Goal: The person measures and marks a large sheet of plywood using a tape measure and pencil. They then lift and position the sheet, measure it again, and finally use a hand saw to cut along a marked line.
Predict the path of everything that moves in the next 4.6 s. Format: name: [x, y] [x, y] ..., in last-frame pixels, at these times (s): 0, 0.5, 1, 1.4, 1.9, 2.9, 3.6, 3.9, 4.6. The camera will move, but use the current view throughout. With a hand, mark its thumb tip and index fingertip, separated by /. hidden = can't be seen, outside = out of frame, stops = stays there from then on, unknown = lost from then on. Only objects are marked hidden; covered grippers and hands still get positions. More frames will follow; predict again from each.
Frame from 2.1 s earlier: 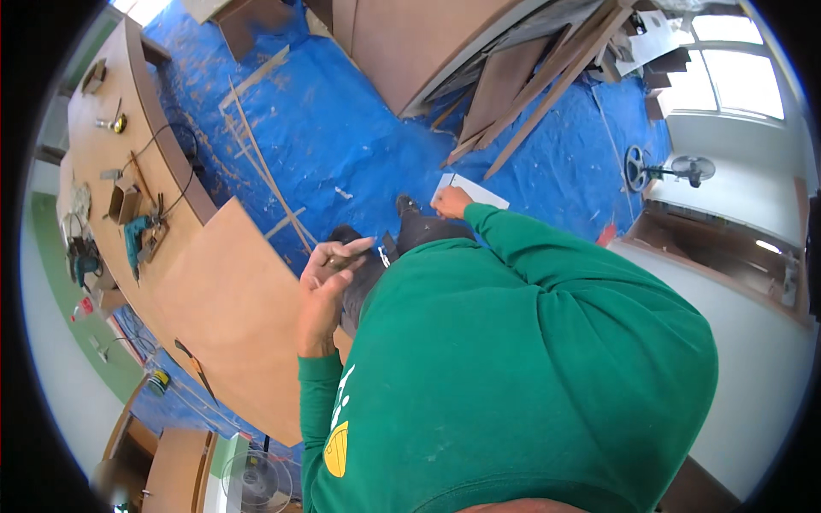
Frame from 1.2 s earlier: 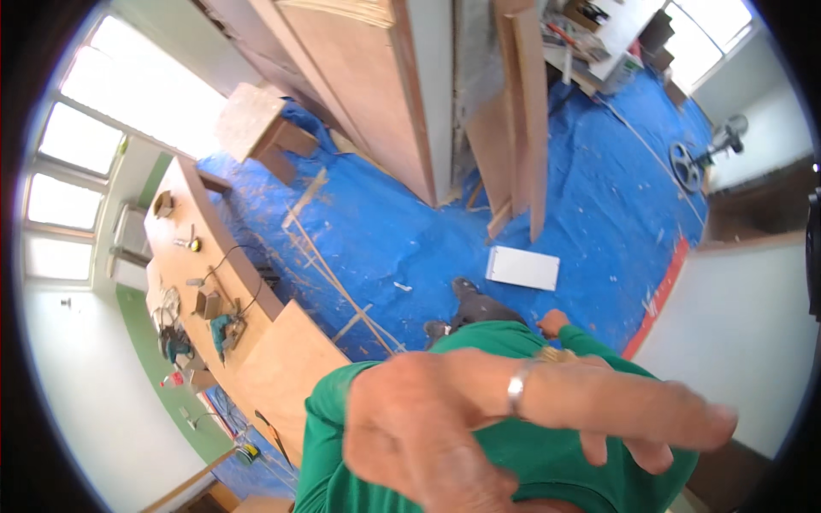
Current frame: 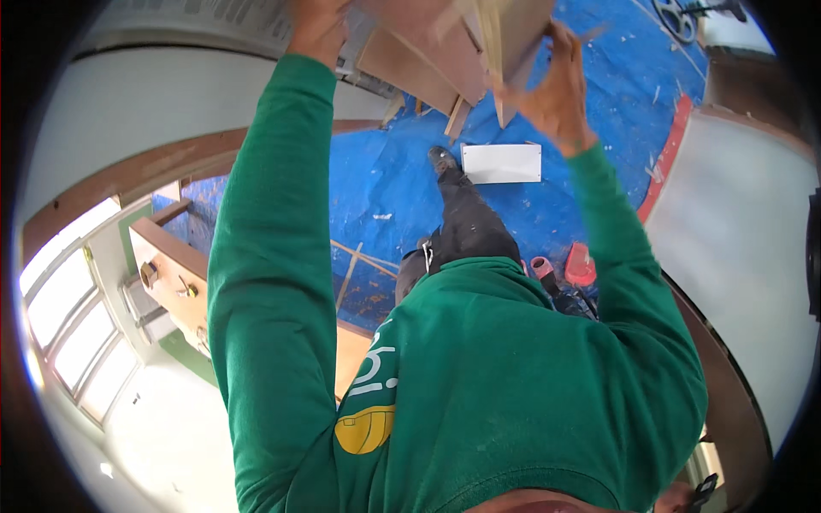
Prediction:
long narrow plywood strip: [508, 51] [533, 149] [532, 63] [458, 80] [423, 54] [597, 162] [544, 197] [538, 192] [535, 169]
wide plywood plank: [430, 38] [370, 4] [361, 190] [434, 264] [457, 258] [330, 94] [342, 50] [345, 48] [331, 35]
yellow pencil: [588, 36] [614, 137] hidden hidden hidden hidden [600, 125] [600, 123] [591, 126]
left hand: outside outside [355, 209]/[346, 187] [375, 274]/[380, 241] [394, 276]/[389, 248] [329, 120]/[322, 118] [298, 53]/[293, 54] [299, 62]/[295, 75] [553, 241]/[536, 172]
right hand: [488, 80]/[539, 16] [514, 156]/[578, 103] [528, 1]/outside outside [352, 2]/outside [565, 158]/[580, 118] [518, 179]/[540, 115] [511, 179]/[539, 109] [496, 169]/[528, 115]

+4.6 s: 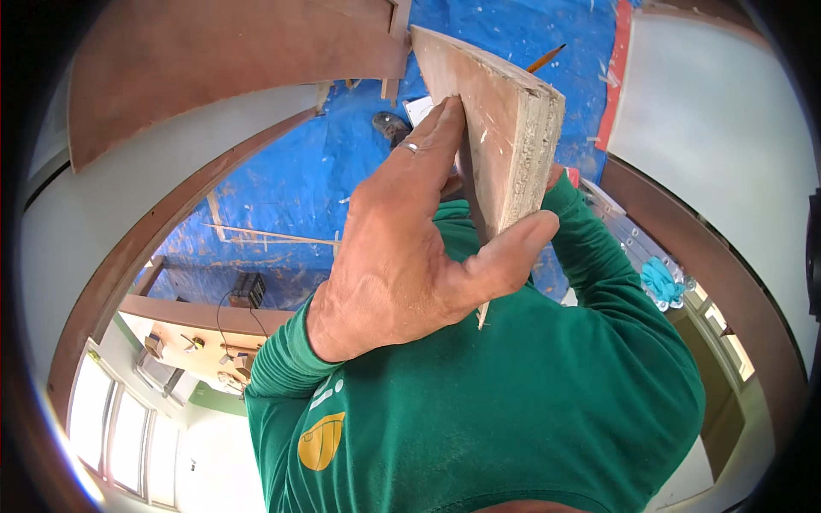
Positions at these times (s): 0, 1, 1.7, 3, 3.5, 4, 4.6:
long narrow plywood strip: [491, 122] [278, 150] [333, 448] [426, 329] [427, 322] [392, 340] [365, 338]
yellow pencil: [545, 59] [341, 145] [355, 480] [341, 293] [335, 269] [358, 272] [324, 303]
left hand: [540, 228]/[497, 137] [274, 264]/[264, 238] [334, 379]/[324, 394] [433, 328]/[428, 325] [438, 320]/[441, 304] [390, 335]/[388, 349] [381, 338]/[374, 346]
right hand: [447, 132]/[468, 65] [337, 153]/[326, 142] [376, 449]/[371, 457] [366, 286]/[359, 276] [363, 266]/[353, 254] [386, 279]/[379, 267] [343, 317]/[339, 305]

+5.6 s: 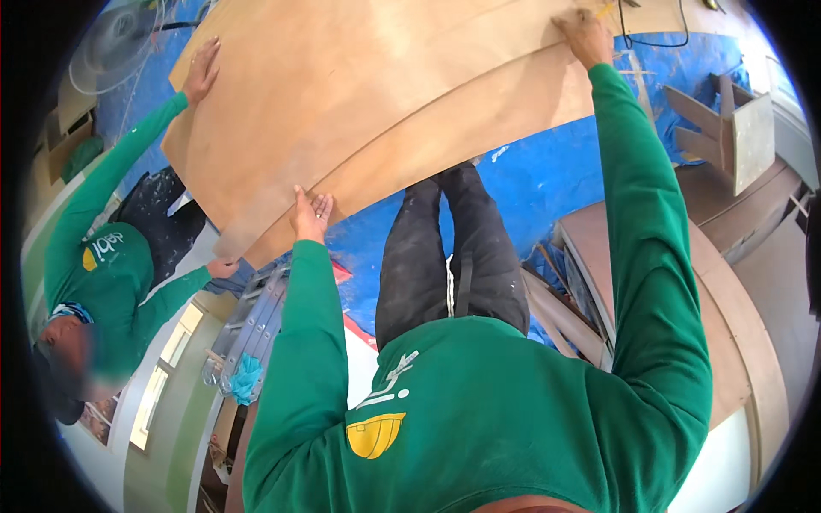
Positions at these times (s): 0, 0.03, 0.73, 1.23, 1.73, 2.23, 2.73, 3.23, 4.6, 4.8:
long narrow plywood strip: [385, 109] [382, 112] [402, 153] [450, 122] [472, 110] [470, 109] [471, 106] [467, 104] [391, 155] [377, 165]
yellow pencil: [603, 12] [599, 18] [619, 97] [616, 101] [619, 87] [616, 85] [617, 83] [617, 81] hidden hidden
left hand: [295, 188]/[310, 199] [295, 188]/[311, 200] [299, 215]/[314, 231] [427, 186]/[397, 126] [426, 171]/[395, 119] [428, 165]/[397, 116] [425, 163]/[399, 112] [427, 163]/[397, 114] [367, 180]/[338, 223] [338, 182]/[322, 227]
right hand: [550, 19]/[569, 10] [551, 24]/[574, 14] [572, 98]/[596, 89] [586, 102]/[592, 96] [592, 91]/[591, 86] [590, 93]/[589, 89] [592, 92]/[589, 87] [591, 91]/[590, 87] [600, 85]/[598, 84] [602, 83]/[601, 80]

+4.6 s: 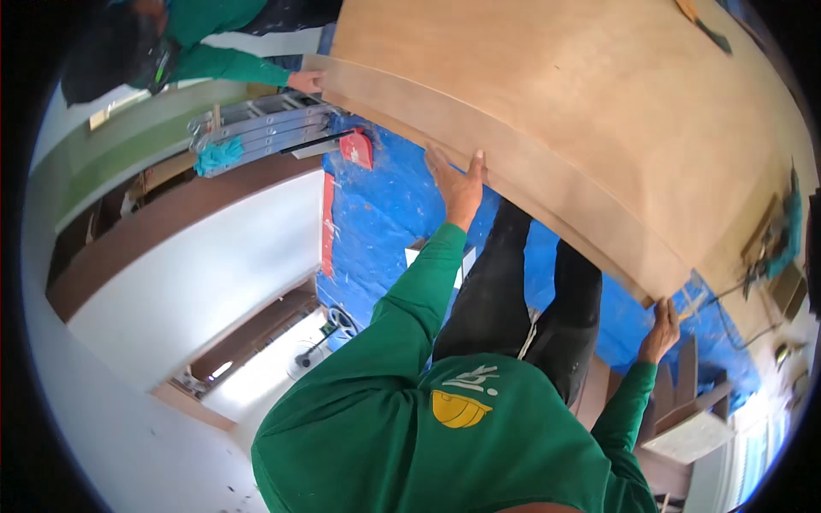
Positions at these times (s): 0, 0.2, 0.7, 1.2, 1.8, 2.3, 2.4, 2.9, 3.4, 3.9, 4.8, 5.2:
long narrow plywood strip: [513, 160] [496, 152] [496, 144] [514, 169] [559, 188] [551, 183] [546, 179] [505, 154] [459, 122] [465, 122] [488, 140] [502, 155]
yellow pencil: hidden hidden hidden hidden [686, 312] [682, 309] [683, 305] [570, 166] [380, 46] [346, 48] [453, 87] [606, 181]
left hand: [478, 154]/[423, 150] [459, 127]/[409, 137] [508, 119]/[465, 110] [494, 132]/[476, 124] [481, 112]/[454, 104] [515, 170]/[459, 118] [512, 168]/[463, 121] [542, 180]/[487, 129] [537, 163]/[501, 129] [537, 166]/[510, 132] [543, 165]/[496, 128] [543, 179]/[487, 128]
right hand: [667, 301]/[667, 297] [670, 302]/[671, 297] [675, 304]/[676, 300] [668, 313]/[671, 307] [662, 302]/[663, 300] [659, 298]/[660, 295] [660, 297]/[660, 293] [660, 290]/[664, 278] [373, 54]/[377, 46] [339, 54]/[343, 48] [452, 89]/[455, 83] [613, 188]/[608, 178]

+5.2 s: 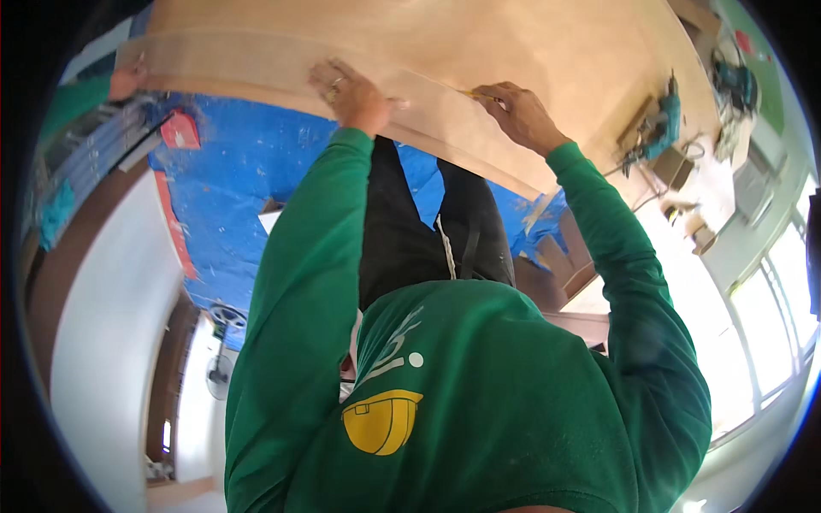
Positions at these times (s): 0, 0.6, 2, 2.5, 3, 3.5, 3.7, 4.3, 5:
long narrow plywood strip: [353, 87] [356, 90] [205, 82] [303, 67] [362, 92] [370, 86] [388, 81] hidden hidden
yellow pencil: [477, 95] [587, 176] [161, 20] [259, 25] [539, 140] hidden hidden hidden hidden
left hand: [401, 102]/[333, 61] [372, 99]/[307, 61] [396, 89]/[358, 62] [402, 91]/[350, 66] [382, 100]/[344, 85] [356, 83]/[335, 82] [371, 85]/[348, 90] [403, 114]/[430, 83] [532, 201]/[543, 184]
right hand: [487, 101]/[478, 91] [589, 178]/[585, 169] [151, 26]/[156, 22] [267, 25]/[267, 22] [550, 144]/[540, 135] [555, 219]/[552, 210] [458, 280]/[459, 276] [333, 274]/[325, 276] [367, 306]/[361, 300]

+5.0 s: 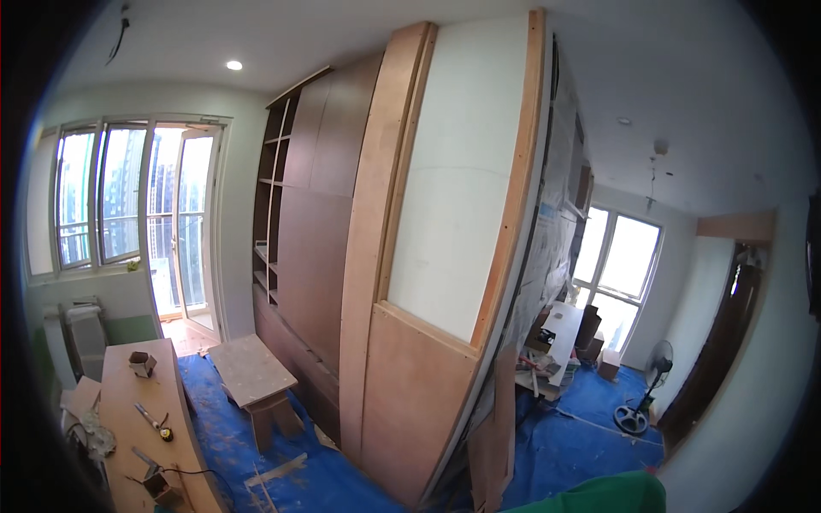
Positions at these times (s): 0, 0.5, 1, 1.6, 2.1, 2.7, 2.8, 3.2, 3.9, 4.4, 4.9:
yellow pencil: hidden hidden hidden [340, 473] [247, 475] [174, 418] [174, 419] [174, 440] outside outside hidden
yellow and black tape measure: [166, 433] [166, 433] [166, 433] [166, 433] [166, 433] [166, 433] [169, 429] [169, 434] [258, 511] outside outside
right hand: [463, 507]/[468, 507] outside/[480, 512] [476, 491]/[482, 490] [340, 476]/[336, 475] [252, 472]/[253, 471] [185, 432]/[178, 425] [179, 439]/[174, 428] [189, 452]/[185, 448] outside outside outside

